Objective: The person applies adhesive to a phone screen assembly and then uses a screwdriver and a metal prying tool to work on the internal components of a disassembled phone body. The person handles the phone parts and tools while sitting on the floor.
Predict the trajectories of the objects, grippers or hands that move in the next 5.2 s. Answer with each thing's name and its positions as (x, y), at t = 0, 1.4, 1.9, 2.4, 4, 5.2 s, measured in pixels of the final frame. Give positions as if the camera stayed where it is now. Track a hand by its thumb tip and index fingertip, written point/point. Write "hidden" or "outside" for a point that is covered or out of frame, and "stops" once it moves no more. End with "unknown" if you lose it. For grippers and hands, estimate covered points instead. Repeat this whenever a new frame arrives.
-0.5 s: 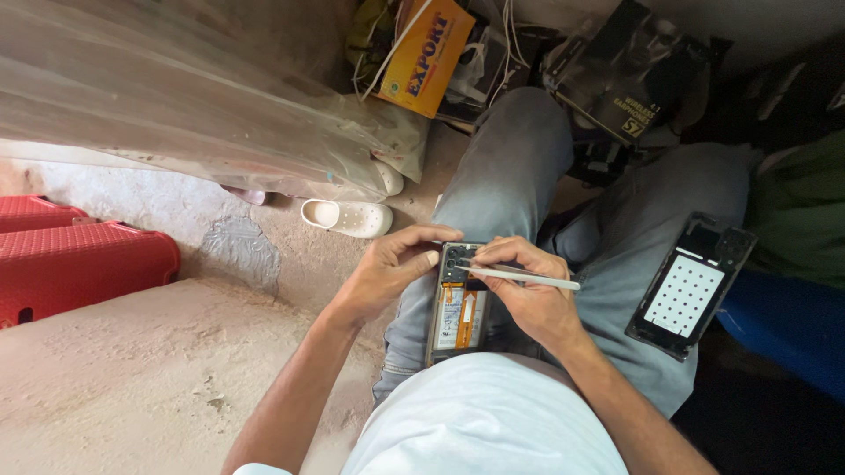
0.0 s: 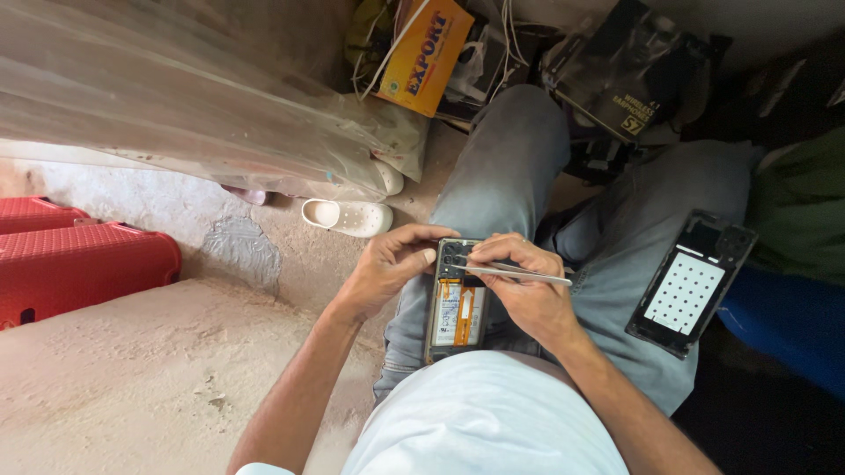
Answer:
opened phone body with exposed battery: (458, 300) (457, 296) (456, 293) (440, 280) (477, 215) (476, 219)
metal tweezers: (512, 273) (540, 246) (828, 65) outside outside outside
small glue tube with white nozzle: hidden hidden outside outside hidden (534, 246)
left hand: (434, 255)/(451, 237) (424, 255)/(441, 235) (444, 254)/(435, 231) (414, 244)/(425, 227) (437, 135)/(495, 137) (448, 139)/(505, 129)
right hand: (471, 271)/(475, 259) (497, 248)/(491, 237) (733, 130)/(747, 75) outside outside (523, 251)/(524, 230)

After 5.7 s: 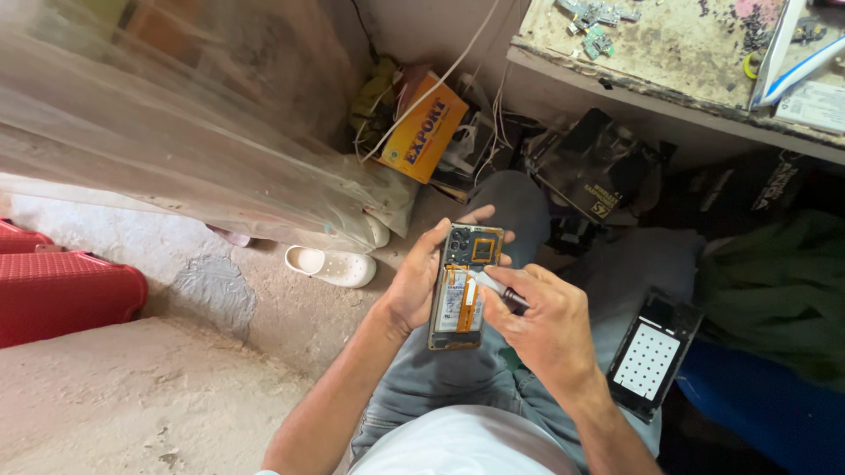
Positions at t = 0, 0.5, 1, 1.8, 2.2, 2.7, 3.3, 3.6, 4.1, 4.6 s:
small glue tube with white nozzle: (500, 290) (496, 295) (496, 294) (501, 294) (502, 295) (636, 186) hidden hidden hidden hidden
left hand: (443, 218)/(491, 208) (450, 224)/(494, 211) (464, 235)/(501, 218) (459, 233)/(498, 217) (460, 230)/(500, 217) (444, 220)/(491, 217) (445, 216)/(495, 219) (445, 216)/(496, 220) (437, 219)/(488, 228) (436, 223)/(485, 230)
right hand: (483, 293)/(489, 268) (482, 298)/(487, 271) (482, 303)/(491, 277) (480, 299)/(490, 263) (487, 301)/(489, 277) (640, 208)/(650, 179) (710, 61)/(711, 57) (734, 29)/(739, 20) (642, 358)/(767, 345) (595, 383)/(716, 373)

